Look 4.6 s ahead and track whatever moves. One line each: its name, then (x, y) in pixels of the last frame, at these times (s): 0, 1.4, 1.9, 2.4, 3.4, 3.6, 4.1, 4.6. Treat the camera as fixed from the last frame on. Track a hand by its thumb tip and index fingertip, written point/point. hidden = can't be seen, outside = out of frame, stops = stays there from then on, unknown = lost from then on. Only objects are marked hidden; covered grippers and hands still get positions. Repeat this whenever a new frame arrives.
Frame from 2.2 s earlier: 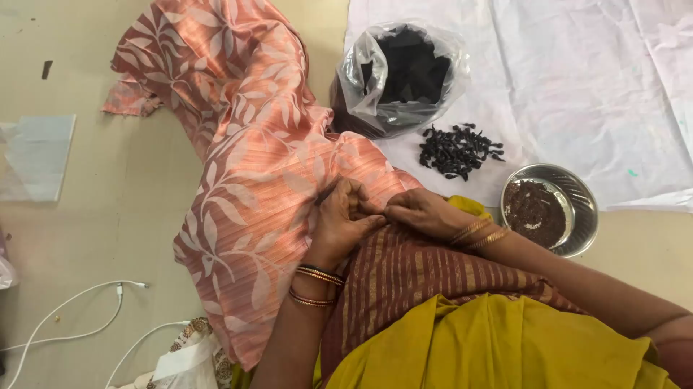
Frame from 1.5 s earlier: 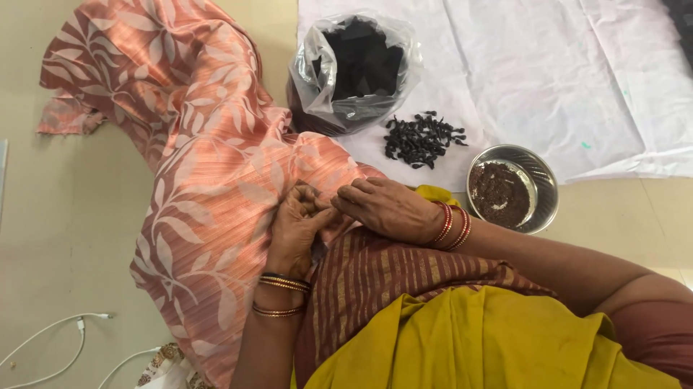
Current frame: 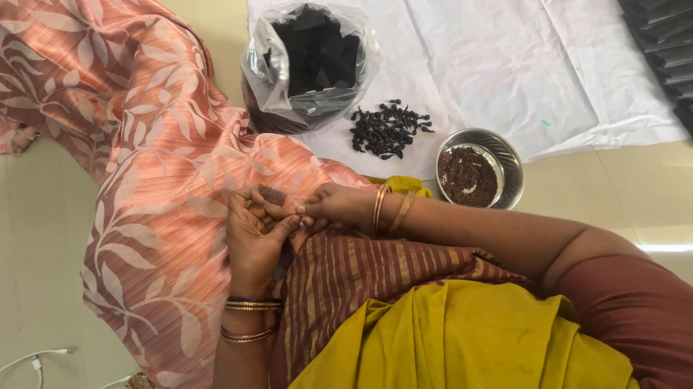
small twisted black wrapper: (300, 215) (286, 207) (285, 209) (284, 206) (282, 203) (284, 206) stops
left hand: (294, 211)/(266, 197) (283, 209)/(250, 194) (282, 212)/(254, 199) (274, 207)/(244, 197) (272, 201)/(292, 209) (277, 205)/(293, 224) (286, 213)/(290, 216) (284, 212)/(285, 203)
right hand: (298, 212)/(306, 227) (290, 213)/(293, 199) (301, 222)/(299, 210) (292, 217)/(278, 188) (301, 222)/(278, 202) (308, 223)/(288, 209) (291, 218)/(305, 219) (292, 207)/(298, 221)

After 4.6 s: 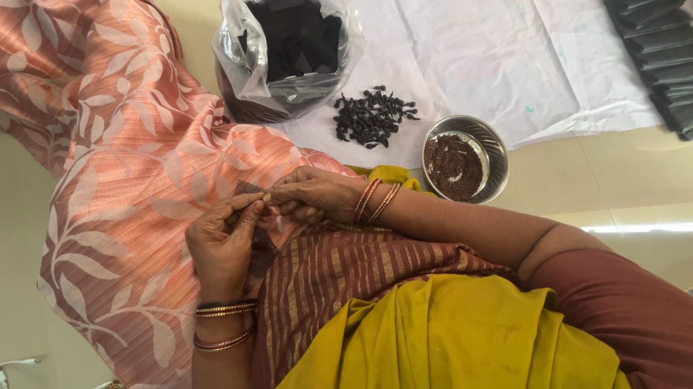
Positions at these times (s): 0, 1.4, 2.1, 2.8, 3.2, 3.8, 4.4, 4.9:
left hand: (262, 202)/(264, 192) (269, 204)/(269, 198) (251, 201)/(258, 202) (257, 200)/(262, 201) (267, 210)/(270, 216) (260, 201)/(263, 202) (268, 212)/(266, 215) (255, 203)/(264, 199)
right hand: (271, 196)/(278, 211) (282, 201)/(280, 176) (275, 195)/(247, 171) (270, 206)/(245, 190) (282, 213)/(282, 203) (266, 183)/(295, 203) (283, 216)/(278, 208) (269, 187)/(278, 210)

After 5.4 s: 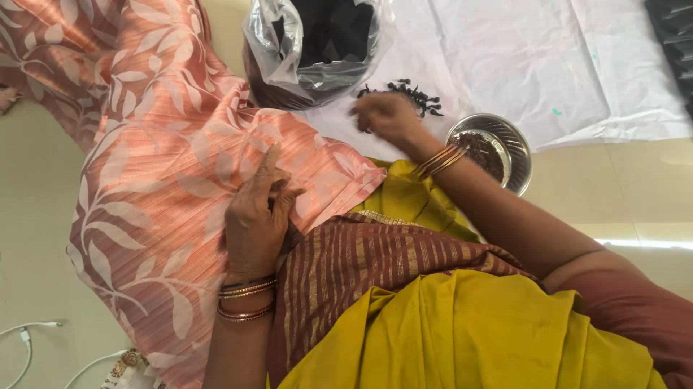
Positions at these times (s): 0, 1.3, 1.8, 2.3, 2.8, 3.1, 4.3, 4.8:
thin black square wrapper: hidden hidden hidden (322, 66) (284, 165) (286, 167) (292, 167) (300, 167)
left hand: (306, 187)/(276, 147) (313, 203)/(296, 172) (310, 194)/(296, 168) (299, 175)/(295, 155) (279, 160)/(284, 161) (287, 169)/(288, 166) (296, 177)/(300, 161) (303, 179)/(305, 158)
right hand: (362, 110)/(354, 112) (350, 36)/(347, 28) (343, 58)/(342, 51) (331, 71)/(335, 44) (328, 147)/(321, 140) (470, 136)/(477, 130) (473, 156)/(472, 148) (456, 128)/(454, 120)

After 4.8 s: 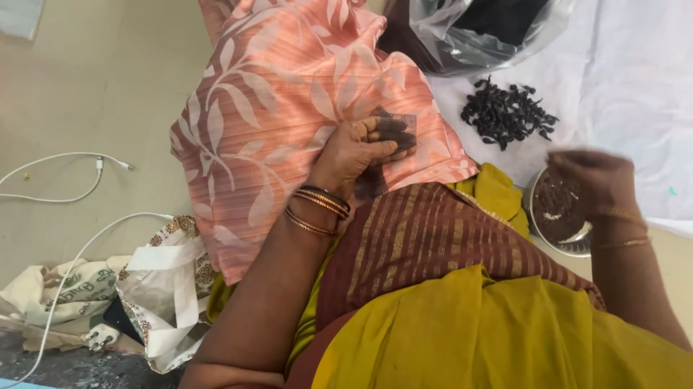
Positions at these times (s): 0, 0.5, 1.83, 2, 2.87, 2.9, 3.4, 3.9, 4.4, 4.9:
thin black square wrapper: (396, 133) (392, 138) (402, 135) (399, 137) (398, 143) (399, 142) stops
left hand: (396, 145)/(403, 126) (399, 151)/(406, 130) (396, 147)/(405, 130) (395, 146)/(405, 132) (390, 147)/(394, 140) (387, 146)/(391, 140) (397, 142)/(397, 136) (410, 154)/(403, 142) (398, 139)/(397, 133) (400, 143)/(394, 112)
right hand: (555, 159)/(555, 151) (408, 134)/(397, 125) (562, 183)/(559, 172) (527, 172)/(522, 157) (416, 154)/(413, 143) (416, 154)/(413, 143) (415, 154)/(411, 142) (411, 154)/(407, 137) (412, 149)/(407, 139) (416, 148)/(413, 138)

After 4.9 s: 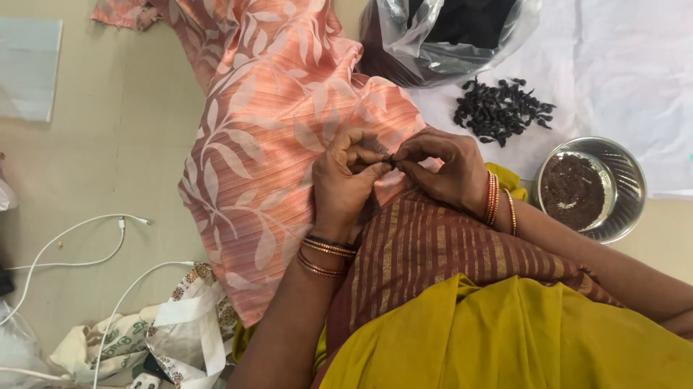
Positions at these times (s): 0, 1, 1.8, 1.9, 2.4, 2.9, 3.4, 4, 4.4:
thin black square wrapper: (391, 161) (388, 161) (400, 154) (398, 154) (397, 173) (402, 176) (406, 180) (402, 167) hidden
left hand: (387, 162)/(376, 134) (383, 158)/(366, 128) (393, 166)/(395, 151) (394, 167)/(394, 151) (390, 167)/(385, 159) (395, 176)/(376, 159) (401, 176)/(386, 157) (387, 163)/(371, 155) (392, 175)/(373, 162)
right hand: (404, 164)/(399, 156) (400, 168)/(394, 156) (407, 155)/(409, 145) (406, 156)/(410, 147) (406, 171)/(378, 158) (415, 191)/(408, 175) (413, 172)/(414, 193) (401, 186)/(402, 148) (413, 182)/(406, 167)

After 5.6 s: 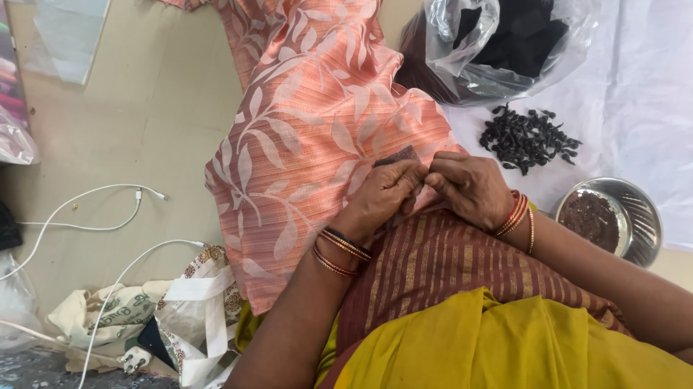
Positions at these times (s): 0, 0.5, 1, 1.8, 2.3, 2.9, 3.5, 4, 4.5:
thin black square wrapper: (427, 173) (425, 172) (427, 167) (430, 159) (429, 163) (427, 168) (430, 167) (422, 168) (421, 167)
left hand: (421, 165)/(424, 190) (425, 172)/(433, 184) (431, 180)/(429, 168) (423, 160)/(425, 161) (421, 166)/(425, 178) (428, 167)/(424, 165) (429, 168)/(431, 164) (416, 165)/(418, 173) (420, 169)/(417, 171)
right hand: (430, 182)/(439, 186) (423, 180)/(432, 179) (435, 159)/(448, 181) (455, 138)/(455, 180) (438, 186)/(415, 146) (434, 176)/(431, 184) (441, 164)/(443, 187) (425, 182)/(429, 163) (422, 164)/(425, 183)

